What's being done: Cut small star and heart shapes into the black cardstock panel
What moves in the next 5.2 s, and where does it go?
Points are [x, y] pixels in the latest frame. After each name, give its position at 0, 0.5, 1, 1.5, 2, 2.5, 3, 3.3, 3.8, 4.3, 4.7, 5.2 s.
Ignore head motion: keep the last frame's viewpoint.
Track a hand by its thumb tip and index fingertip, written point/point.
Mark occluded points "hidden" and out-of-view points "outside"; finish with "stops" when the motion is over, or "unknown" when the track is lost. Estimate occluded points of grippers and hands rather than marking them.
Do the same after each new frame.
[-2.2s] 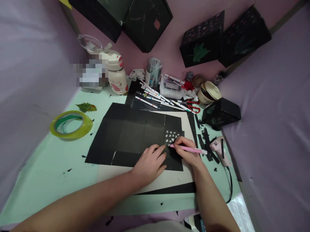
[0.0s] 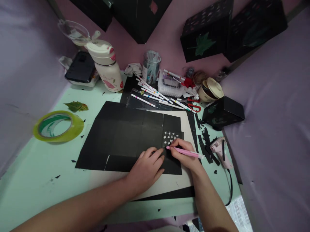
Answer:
pink pen-style craft knife: [185, 152] [185, 153] [180, 160] [177, 165] [177, 166] [178, 165] [178, 165] [178, 165] [179, 165] stops
right hand: [170, 148]/[172, 151] [171, 146]/[170, 148] [167, 149]/[168, 151] [167, 148]/[167, 154] [167, 149]/[167, 156] [167, 148]/[167, 154] stops

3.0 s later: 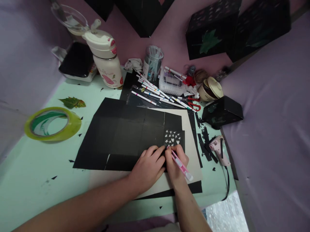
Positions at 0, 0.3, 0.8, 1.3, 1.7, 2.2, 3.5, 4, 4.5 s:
pink pen-style craft knife: [181, 164] [180, 164] [181, 163] [181, 162] [181, 162] [182, 161] [182, 165] [186, 161] [186, 158]
right hand: [170, 148]/[169, 154] [170, 147]/[169, 153] [170, 148]/[169, 153] [169, 147]/[169, 153] [169, 147]/[169, 152] [170, 148]/[169, 152] [171, 153]/[168, 149] stops

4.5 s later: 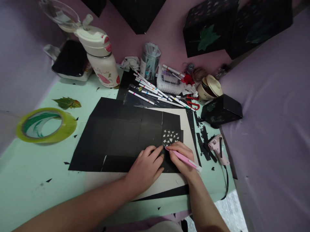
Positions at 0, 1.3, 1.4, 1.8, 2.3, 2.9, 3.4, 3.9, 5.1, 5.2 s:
pink pen-style craft knife: [184, 159] [183, 161] [183, 161] [184, 159] [188, 157] [184, 152] [183, 155] [182, 158] [184, 152] [187, 153]

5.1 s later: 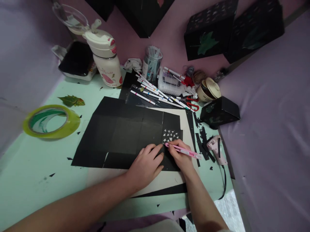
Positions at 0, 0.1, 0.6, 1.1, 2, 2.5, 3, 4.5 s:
pink pen-style craft knife: [184, 151] [186, 152] [183, 154] [183, 154] [182, 161] stops
right hand: [170, 145]/[168, 146] [171, 144]/[170, 145] [170, 147]/[168, 147] [170, 147]/[168, 146] [169, 150]/[167, 152] stops

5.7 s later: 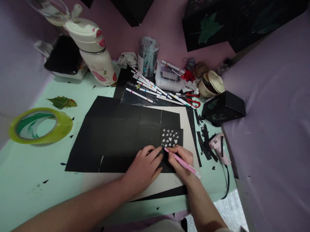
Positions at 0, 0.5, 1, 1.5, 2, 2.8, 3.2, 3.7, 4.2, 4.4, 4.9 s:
pink pen-style craft knife: [183, 163] [180, 165] [190, 157] [181, 164] [177, 163] [177, 167] [178, 166] [188, 144] [184, 146] stops
right hand: [169, 153]/[166, 152] [168, 156]/[164, 152] [177, 147]/[174, 145] [169, 153]/[168, 152] [167, 152]/[165, 152] [166, 153]/[164, 156] [167, 154]/[165, 154] [173, 144]/[171, 144] [169, 147]/[170, 149] stops

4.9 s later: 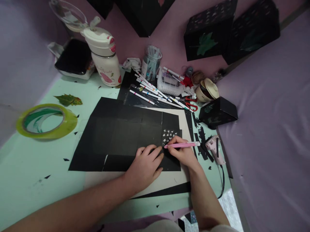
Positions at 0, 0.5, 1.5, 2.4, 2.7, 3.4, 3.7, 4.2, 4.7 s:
pink pen-style craft knife: [183, 145] [184, 145] [183, 146] [184, 151] [185, 150] [182, 150] [181, 151] stops

